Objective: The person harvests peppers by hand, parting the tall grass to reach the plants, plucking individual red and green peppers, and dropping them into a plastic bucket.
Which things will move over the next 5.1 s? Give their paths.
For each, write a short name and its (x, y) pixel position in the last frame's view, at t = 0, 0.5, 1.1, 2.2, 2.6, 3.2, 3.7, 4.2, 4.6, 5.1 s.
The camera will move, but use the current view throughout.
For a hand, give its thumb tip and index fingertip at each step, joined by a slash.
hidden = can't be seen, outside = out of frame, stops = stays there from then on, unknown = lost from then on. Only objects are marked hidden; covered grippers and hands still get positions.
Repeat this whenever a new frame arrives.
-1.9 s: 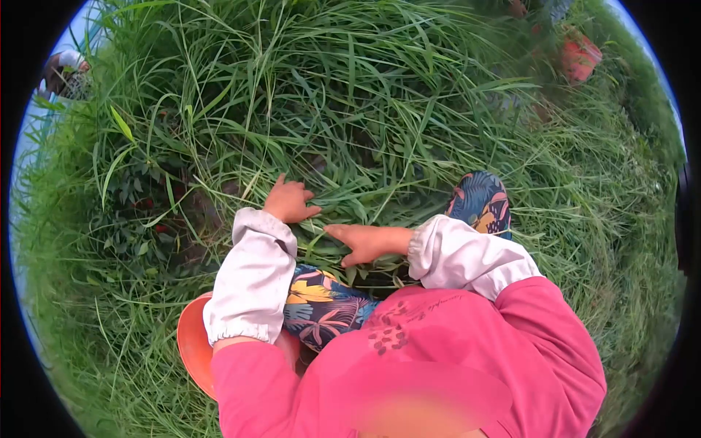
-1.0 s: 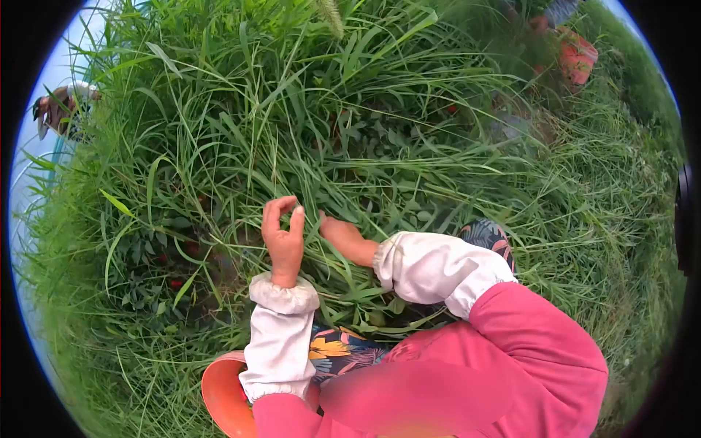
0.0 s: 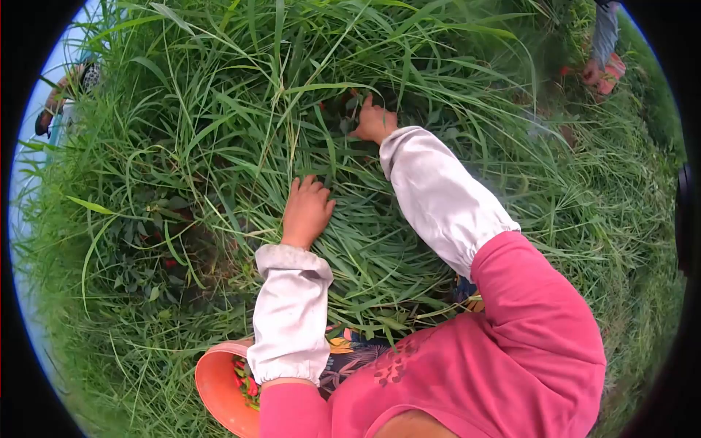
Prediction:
pepper plant with red peppers: (350, 109) (351, 114) (379, 104) (495, 171) (437, 212) (439, 195) (452, 190) (450, 202) (405, 247) (412, 250)
handful of red peppers: hidden hidden hidden (372, 150) (333, 191) (269, 218) (235, 233) (360, 254) (343, 268) (323, 283)
left hand: (331, 204)/(325, 193) (335, 203)/(331, 195) (342, 212)/(339, 204) (318, 225)/(327, 216) (314, 178)/(340, 174) (310, 196)/(308, 190) (235, 212)/(241, 215) (364, 240)/(372, 221) (240, 221)/(236, 221) (417, 254)/(381, 254)
right hand: (354, 134)/(377, 96) (366, 134)/(368, 125) (389, 130)/(387, 133) (546, 218)/(527, 241) (494, 244)/(482, 263) (470, 209)/(474, 235) (484, 195)/(498, 225) (474, 206)/(491, 232) (431, 252)/(449, 263) (404, 261)/(414, 265)

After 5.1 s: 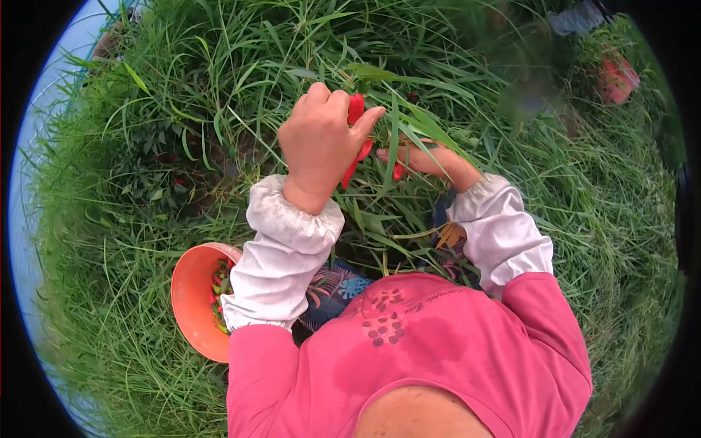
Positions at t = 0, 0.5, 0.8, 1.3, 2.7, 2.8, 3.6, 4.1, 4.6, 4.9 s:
pepper plant with red peppers: (378, 126) (354, 126) (350, 138) (338, 155) (332, 160) (322, 153) (337, 105) (335, 102) (329, 118) (333, 118)
handful of red peppers: (304, 147) (285, 155) (221, 128) (289, 112) hidden hidden hidden hidden hidden hidden
handful of green and red peppers: hidden hidden hidden hidden hidden hidden hidden hidden (225, 137) (250, 156)
left hand: (378, 119)/(349, 114) (305, 134)/(301, 135) (226, 98)/(223, 105) (304, 90)/(309, 83) (203, 283)/(191, 270) (203, 266)/(192, 254) (248, 121)/(255, 106) (259, 103)/(262, 96) (218, 128)/(221, 120) (232, 128)/(254, 130)
right hand: (377, 155)/(388, 166) (387, 154)/(396, 168) (395, 175)/(389, 168) (388, 200)/(382, 190) (384, 176)/(378, 170) (378, 163)/(383, 167) (405, 135)/(418, 151) (404, 137)/(414, 155) (395, 142)/(407, 154) (397, 137)/(414, 156)

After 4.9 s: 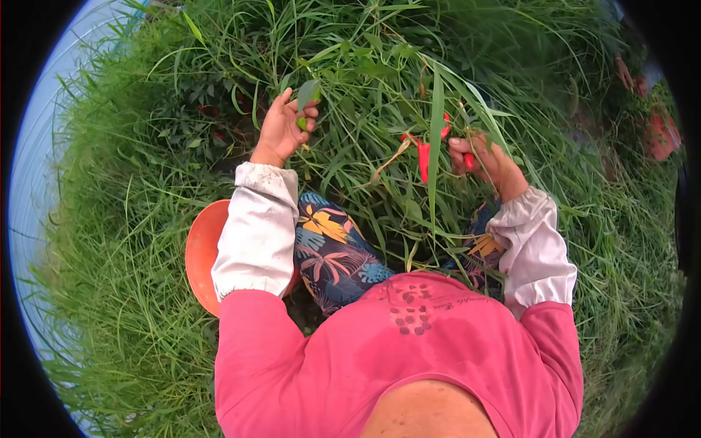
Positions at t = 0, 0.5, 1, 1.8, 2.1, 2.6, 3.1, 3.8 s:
pepper plant with red peppers: (394, 104) (404, 113) (433, 89) (427, 104) (428, 97) (432, 101) (463, 81) (469, 81)
handful of green and red peppers: (302, 123) (288, 109) (313, 122) (397, 123) (408, 112) (380, 145) (340, 129) (384, 140)
left hand: (290, 92)/(311, 99) (307, 108)/(302, 105) (320, 100)/(325, 98) (408, 129)/(408, 135) (419, 118)/(421, 113) (416, 144)/(417, 152) (349, 111)/(351, 111) (392, 113)/(400, 134)
right hand: (452, 137)/(464, 159) (452, 139)/(464, 159) (454, 120)/(466, 145) (448, 139)/(456, 154) (455, 131)/(460, 141) (457, 149)/(468, 165) (498, 115)/(508, 141) (504, 113)/(513, 139)

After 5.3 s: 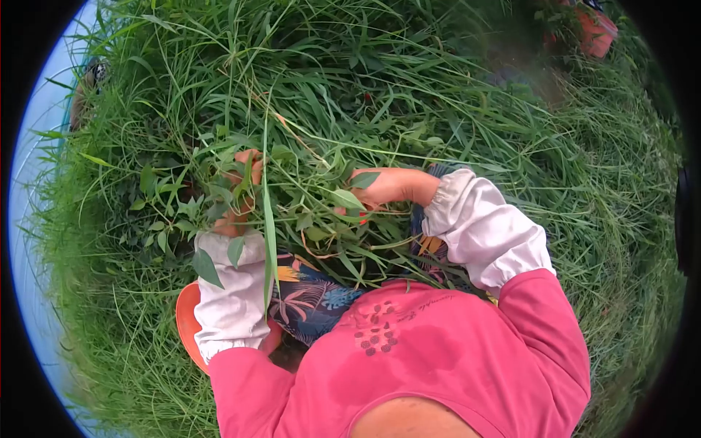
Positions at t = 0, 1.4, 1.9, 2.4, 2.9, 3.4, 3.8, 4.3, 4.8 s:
left hand: (260, 162)/(256, 154) (363, 126)/(360, 112) (308, 178)/(307, 165) (313, 174)/(314, 161) (312, 174)/(313, 162) (314, 173)/(315, 161) (315, 173)/(316, 160) (293, 151)/(296, 142) (247, 227)/(253, 217)
right hand: (347, 211)/(353, 208) (382, 83)/(378, 81) (390, 101)/(385, 99) (321, 117)/(322, 118) (344, 135)/(341, 132) (366, 92)/(364, 87) (379, 101)/(384, 98) (370, 94)/(374, 91) (354, 71)/(354, 61)

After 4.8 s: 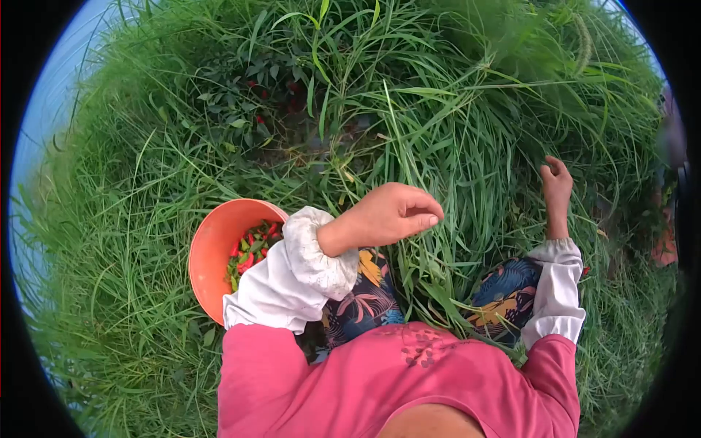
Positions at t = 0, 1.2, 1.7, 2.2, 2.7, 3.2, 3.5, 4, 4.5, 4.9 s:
pepper plant with green peppers: (241, 99) (241, 99) (241, 99) (284, 79) hidden hidden hidden hidden hidden (361, 146)
long foxtail grass stalk: hidden hidden hidden hidden (174, 39) (156, 69) (164, 59) (175, 83) (192, 115) (192, 115)
left hand: (436, 222)/(440, 217) (251, 120)/(253, 124) (220, 101)/(230, 91) (290, 88)/(287, 84) unknown
right hand: (544, 165)/(546, 156) (458, 190)/(444, 182) (455, 195)/(441, 186) (454, 200)/(438, 186) (389, 230)/(378, 218) (251, 176)/(221, 134) (219, 148)/(210, 145) (444, 116)/(437, 126) (429, 107)/(376, 95) (369, 190)/(370, 154)

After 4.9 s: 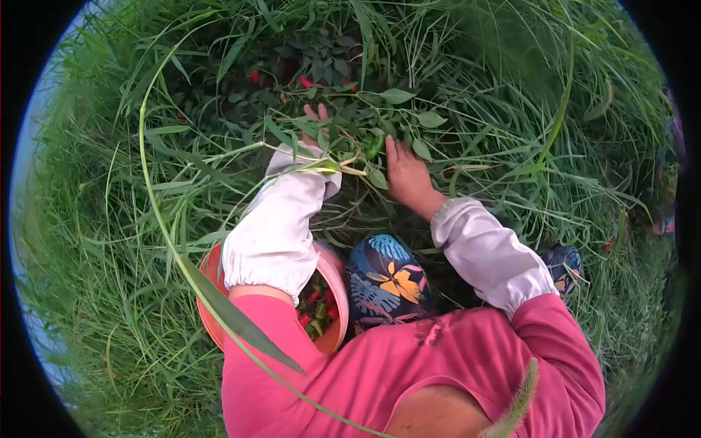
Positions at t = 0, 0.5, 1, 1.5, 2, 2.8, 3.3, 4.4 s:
pepper plant with green peppers: (372, 129) (395, 130) (395, 131) (396, 129) (399, 129) (397, 131) (391, 126) (377, 134)
green pepper: (326, 168) (326, 168) (326, 168) (374, 186) (363, 169) hidden hidden hidden
left hand: (324, 124)/(321, 110) (327, 140)/(368, 137) (351, 195)/(344, 200) (378, 170)/(365, 188) (359, 173)/(361, 175) (370, 159)/(360, 146) (373, 161)/(385, 152) (244, 248)/(184, 184)
right hand: (388, 182)/(387, 139) (401, 168)/(397, 149) (397, 162)/(398, 144) (391, 156)/(394, 143) (396, 160)/(398, 147) (398, 169)/(395, 155) (399, 168)/(395, 154) (404, 168)/(398, 157)

